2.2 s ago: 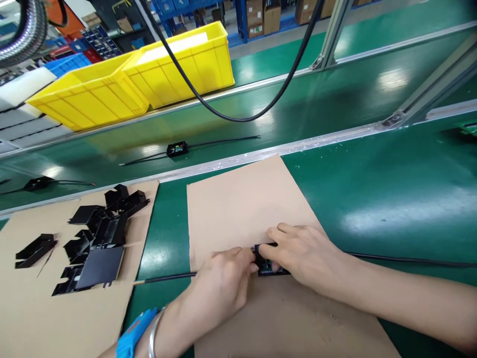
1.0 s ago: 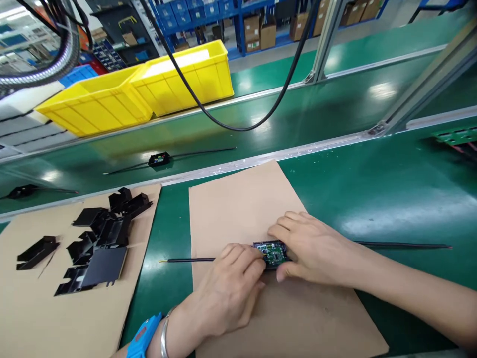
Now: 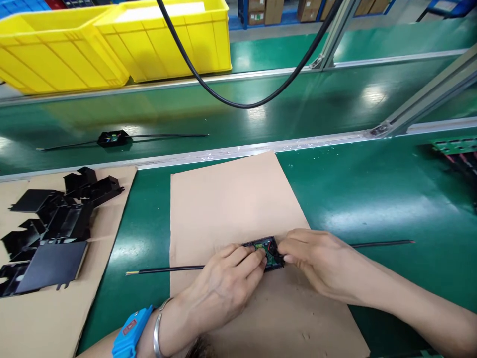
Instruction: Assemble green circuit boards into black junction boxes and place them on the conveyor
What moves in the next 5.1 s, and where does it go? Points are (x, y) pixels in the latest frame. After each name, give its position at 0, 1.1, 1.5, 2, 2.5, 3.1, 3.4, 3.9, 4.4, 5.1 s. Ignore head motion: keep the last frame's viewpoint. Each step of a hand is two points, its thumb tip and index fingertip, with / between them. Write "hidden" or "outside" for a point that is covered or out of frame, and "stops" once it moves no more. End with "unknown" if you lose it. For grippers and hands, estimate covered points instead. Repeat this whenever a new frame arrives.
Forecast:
black junction box with green board and cables: (264, 254) (267, 253) (264, 240) (207, 118) (162, 114) stops
black junction box shell: hidden hidden hidden hidden hidden (41, 354) (180, 255) (164, 265) (205, 216) (213, 200)
black junction box shell: hidden hidden hidden hidden hidden (113, 248) (211, 218) (223, 235) (224, 235) (226, 221)
black junction box shell: hidden hidden hidden hidden hidden (185, 216) (253, 243) (249, 270) (242, 267) (243, 268)
black junction box shell: hidden hidden hidden hidden hidden (164, 236) (305, 317) outside (277, 325) (273, 326)
left hand: (254, 274)/(264, 269) (264, 285)/(278, 256) (209, 275)/(215, 239) (51, 274)/(40, 250) (49, 257)/(52, 248) (92, 260)/(142, 256) (196, 241)/(207, 223) (185, 215)/(194, 215) (219, 219)/(221, 202) (216, 210)/(217, 209)
right hand: (296, 251)/(292, 263) (292, 248)/(289, 261) (290, 217)/(279, 220) (234, 114)/(238, 117) (78, 211)/(71, 199) (220, 187)/(198, 203) (293, 272)/(260, 241) (327, 322)/(276, 323) (293, 316)/(256, 281) (253, 275)/(257, 277)

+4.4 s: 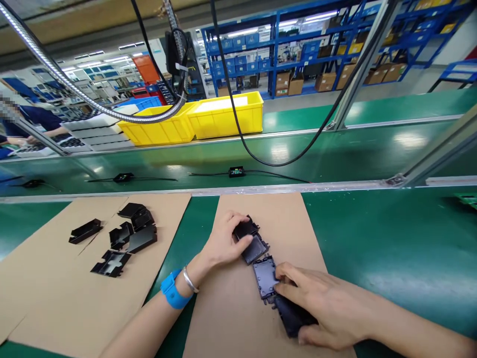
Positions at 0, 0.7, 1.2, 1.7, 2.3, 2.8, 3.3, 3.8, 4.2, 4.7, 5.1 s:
black junction box shell: (244, 229) (248, 221) (262, 225) (278, 230) (267, 229) stops
black junction box shell: (254, 249) (255, 240) hidden hidden (272, 248) stops
black junction box shell: (267, 276) (268, 278) hidden hidden hidden hidden (289, 272) stops
black junction box shell: (294, 313) (291, 315) hidden hidden hidden hidden (327, 357) stops
green circuit board with cables: hidden hidden hidden hidden (462, 224) outside outside outside hidden (323, 261) (315, 277)
green circuit board with cables: hidden hidden hidden hidden (402, 235) (423, 207) (399, 168) (402, 139) hidden (317, 286) (310, 296)
green circuit board with cables: hidden hidden hidden hidden (383, 252) (413, 218) (414, 172) (415, 143) hidden (324, 321) (313, 315)
green circuit board with cables: hidden hidden hidden hidden (377, 272) (443, 233) outside (476, 145) hidden outside (320, 337)
right hand: (313, 338)/(278, 296) (275, 292)/(279, 297) (308, 273)/(305, 270) outside (456, 250)/(464, 224) outside outside/(442, 190) outside unknown

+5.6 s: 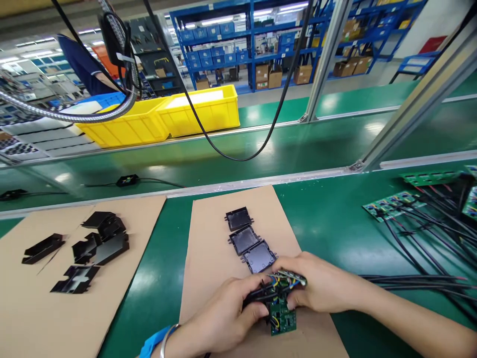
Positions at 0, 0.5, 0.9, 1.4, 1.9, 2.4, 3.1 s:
black junction box shell: (238, 218) (238, 218) (238, 218) (238, 218) (237, 219) (238, 229) (239, 230)
green circuit board with cables: (288, 278) (298, 292) (279, 255) (249, 228) (238, 218) (237, 228) (238, 229)
green circuit board with cables: (280, 289) (290, 299) (278, 274) (278, 274) (278, 274) hidden hidden
green circuit board with cables: (279, 303) (285, 308) (282, 285) (282, 285) (282, 285) hidden hidden
left hand: (267, 308)/(281, 290) (271, 334)/(285, 305) (241, 286)/(256, 267) (245, 231)/(243, 227) (237, 224)/(234, 209) (234, 237)/(239, 220) (235, 239)/(239, 219)
right hand: (294, 306)/(278, 281) (299, 299)/(283, 282) (284, 259)/(297, 270) (262, 220)/(258, 215) (246, 210)/(238, 212) (245, 225)/(247, 225) (247, 226)/(243, 229)

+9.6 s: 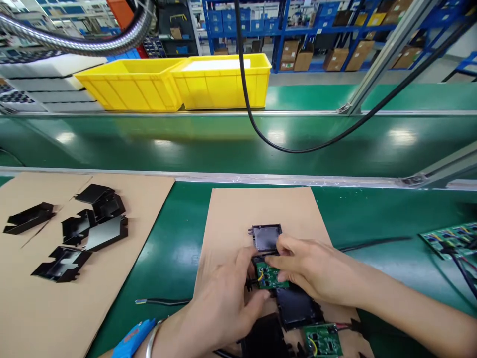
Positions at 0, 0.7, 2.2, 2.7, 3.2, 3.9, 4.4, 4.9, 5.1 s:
black junction box shell: (270, 274) (266, 269) (260, 263) (273, 266) (277, 264) (275, 264) (274, 261) stops
green circuit board with cables: (271, 275) (267, 268) (261, 263) (273, 266) (277, 264) (275, 264) (274, 260) stops
left hand: (260, 291)/(261, 258) (255, 282)/(259, 250) (241, 267)/(252, 268) (249, 275)/(263, 270) (263, 282)/(274, 275) (269, 287)/(271, 283) (266, 286)/(273, 280) (268, 286)/(275, 279) (263, 289)/(274, 282)
right hand: (284, 271)/(266, 266) (287, 263)/(279, 268) (268, 278)/(267, 277) (296, 271)/(287, 264) (310, 261)/(303, 272) (306, 264)/(305, 281) (305, 269)/(303, 281) (298, 269)/(304, 283) (298, 268)/(303, 281)

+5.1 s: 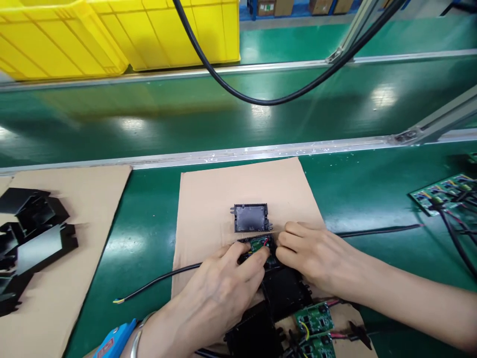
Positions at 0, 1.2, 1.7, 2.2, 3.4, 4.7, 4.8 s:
black junction box shell: (259, 250) (265, 198) (189, 121) stops
black junction box shell: (285, 290) (285, 290) (285, 290) (283, 301) (278, 279) (272, 276) (273, 277)
green circuit board with cables: (259, 247) (265, 198) (189, 121) stops
green circuit board with cables: (314, 319) (314, 319) (314, 319) (314, 323) (278, 275) (270, 275) (271, 275)
left hand: (249, 280)/(260, 270) (193, 218)/(196, 220) (230, 189)/(229, 180) outside/(290, 291) (269, 300)/(275, 264) (246, 285)/(249, 287) (249, 284)/(249, 286)
right hand: (286, 253)/(291, 266) (326, 194)/(313, 194) (317, 242)/(311, 232) (340, 318)/(351, 329) (299, 279)/(289, 274) (295, 274)/(291, 280) (294, 272)/(290, 280)

